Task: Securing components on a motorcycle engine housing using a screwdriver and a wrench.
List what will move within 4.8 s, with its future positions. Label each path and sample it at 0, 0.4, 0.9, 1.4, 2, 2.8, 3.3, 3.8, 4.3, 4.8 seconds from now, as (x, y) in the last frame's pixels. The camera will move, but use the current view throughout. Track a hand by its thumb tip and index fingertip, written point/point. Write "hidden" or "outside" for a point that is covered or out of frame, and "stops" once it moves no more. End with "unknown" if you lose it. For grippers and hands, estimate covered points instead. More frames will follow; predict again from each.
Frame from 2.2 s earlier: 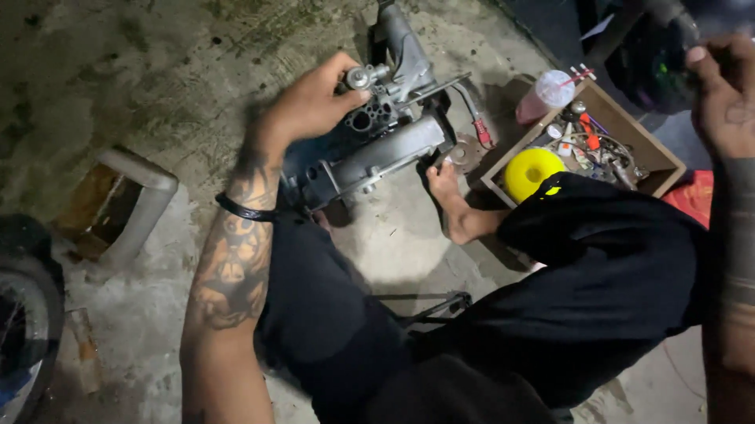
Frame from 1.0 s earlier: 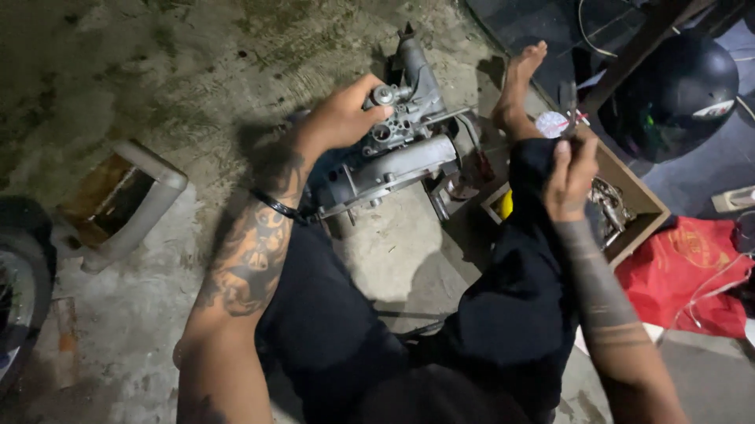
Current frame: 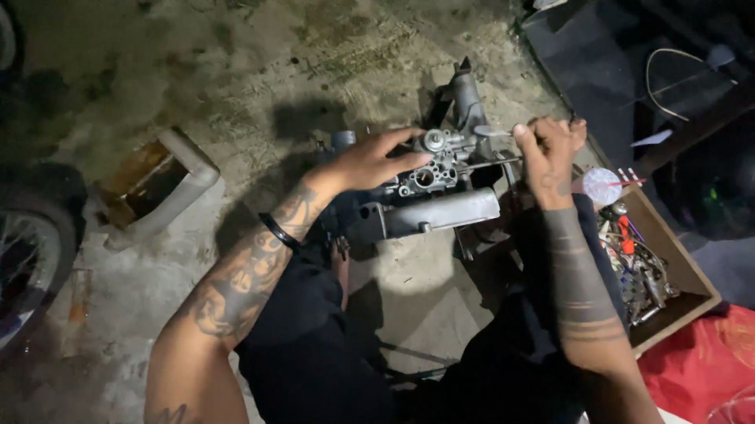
thin silver-tipped brush-like tool with blue handle: (510, 133) (494, 148) (515, 142) (508, 140) (488, 157) (510, 164) (515, 161) (475, 173) (475, 164) (474, 156)
left hand: (431, 159)/(429, 135) (431, 153)/(426, 129) (436, 154)/(425, 130) (430, 153)/(425, 127) (433, 150)/(426, 128) (428, 155)/(431, 131) (428, 154)/(434, 138) (422, 147)/(427, 135) (422, 144)/(426, 132) (423, 151)/(427, 136)
right hand: (516, 125)/(526, 146) (495, 145)/(520, 149) (510, 137)/(530, 139) (509, 139)/(552, 147) (487, 156)/(521, 161) (513, 165)/(544, 175) (525, 163)/(547, 166) (481, 175)/(495, 168) (484, 164)/(498, 158) (483, 161)/(500, 153)

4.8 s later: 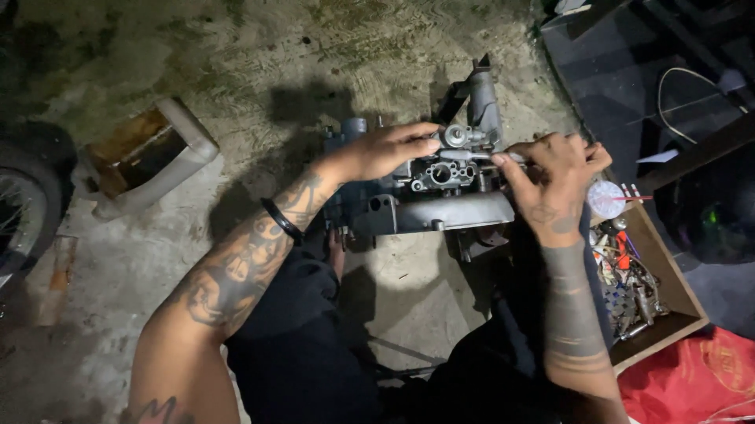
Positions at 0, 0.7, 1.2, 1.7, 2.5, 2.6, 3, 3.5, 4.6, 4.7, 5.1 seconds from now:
thin silver-tipped brush-like tool with blue handle: (488, 157) (464, 177) (475, 172) (496, 158) (488, 173) (509, 164) (482, 173) (473, 174) (507, 171) (499, 172) (490, 161)
left hand: (438, 146)/(442, 131) (437, 142)/(440, 128) (438, 141)/(439, 130) (431, 142)/(441, 126) (432, 142)/(441, 129) (431, 142)/(439, 127) (444, 136)/(441, 129) (437, 136)/(436, 130) (431, 142)/(435, 130) (432, 142)/(437, 132) (433, 141)/(440, 153)
right hand: (497, 163)/(515, 156) (467, 177)/(486, 172) (480, 172)/(502, 165) (497, 159)/(526, 164) (496, 182)/(525, 180) (512, 166)/(542, 172) (487, 177)/(506, 172) (480, 178)/(507, 179) (513, 173)/(543, 189) (505, 174)/(537, 188) (494, 164)/(530, 174)

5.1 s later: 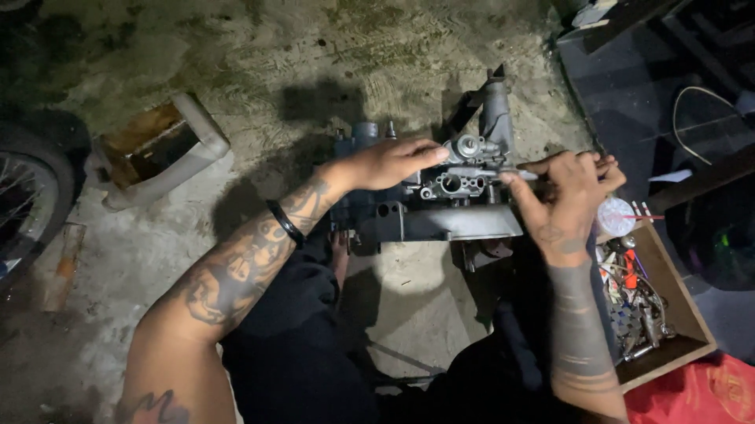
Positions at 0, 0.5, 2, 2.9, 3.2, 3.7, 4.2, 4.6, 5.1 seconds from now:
thin silver-tipped brush-like tool with blue handle: (500, 173) (493, 182) (502, 173) (537, 168) (512, 183) (487, 179) (575, 252) (491, 176) (521, 174)
left hand: (444, 151)/(450, 163) (450, 147)/(452, 150) (451, 145)/(450, 154) (440, 150)/(449, 154) (428, 169)/(430, 145) (430, 176)/(427, 156) (428, 169)/(421, 155) stops
right hand: (504, 177)/(541, 188) (498, 183)/(525, 175) (508, 178)/(543, 184) (542, 170)/(563, 181) (527, 197)/(528, 194) (520, 218)/(500, 194) (579, 272)/(581, 262) (500, 189)/(496, 172) (521, 178)/(528, 182)

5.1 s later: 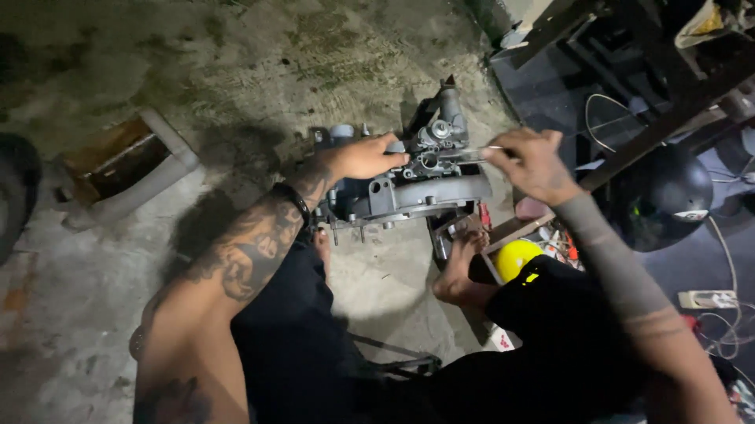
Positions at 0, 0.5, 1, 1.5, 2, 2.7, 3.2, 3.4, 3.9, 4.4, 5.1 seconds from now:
thin silver-tipped brush-like tool with blue handle: (481, 153) (527, 132) (504, 131) (497, 131) (490, 139) (488, 135) (488, 130) (487, 133) (488, 128) (494, 126) (486, 130)
left hand: (411, 153)/(395, 147) (415, 156)/(393, 146) (419, 158)/(390, 146) (413, 158)/(389, 147) (418, 159)/(389, 148) (420, 158)/(392, 150) (417, 160)/(391, 155) (415, 162)/(394, 157) (415, 161)/(391, 155) (415, 163)/(390, 155) (409, 166)/(384, 164)
right hand: (482, 156)/(487, 160) (536, 137)/(542, 139) (511, 130)/(514, 135) (503, 132)/(513, 129) (491, 138)/(497, 135) (492, 134)/(499, 133) (492, 126)/(498, 130) (492, 129)/(498, 131) (493, 126)/(504, 127) (501, 121)/(508, 123) (490, 125)/(497, 127)

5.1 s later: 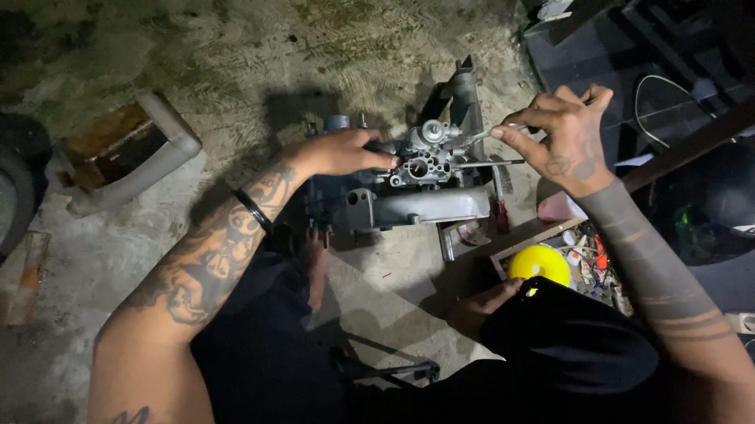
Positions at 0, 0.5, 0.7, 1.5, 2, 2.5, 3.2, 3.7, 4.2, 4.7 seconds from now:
thin silver-tipped brush-like tool with blue handle: (491, 132) (507, 118) (519, 105) (515, 113) (459, 132) (458, 140) (457, 132) (474, 144) (474, 164) (463, 129)
left hand: (396, 172)/(374, 164) (395, 163)/(377, 166) (399, 161)/(377, 133) (436, 183)/(415, 120) (437, 182)/(418, 131) (436, 179)/(416, 129) (441, 180)/(421, 136) (439, 179)/(419, 131) (439, 181)/(417, 127) (437, 182)/(420, 137)
right hand: (495, 127)/(506, 128) (517, 122)/(531, 105) (520, 105)/(539, 102) (531, 126)/(519, 114) (485, 182)/(463, 142) (499, 196)/(477, 146) (484, 193)/(463, 146) (485, 195)/(469, 154) (477, 172)/(455, 149) (488, 171)/(467, 125)

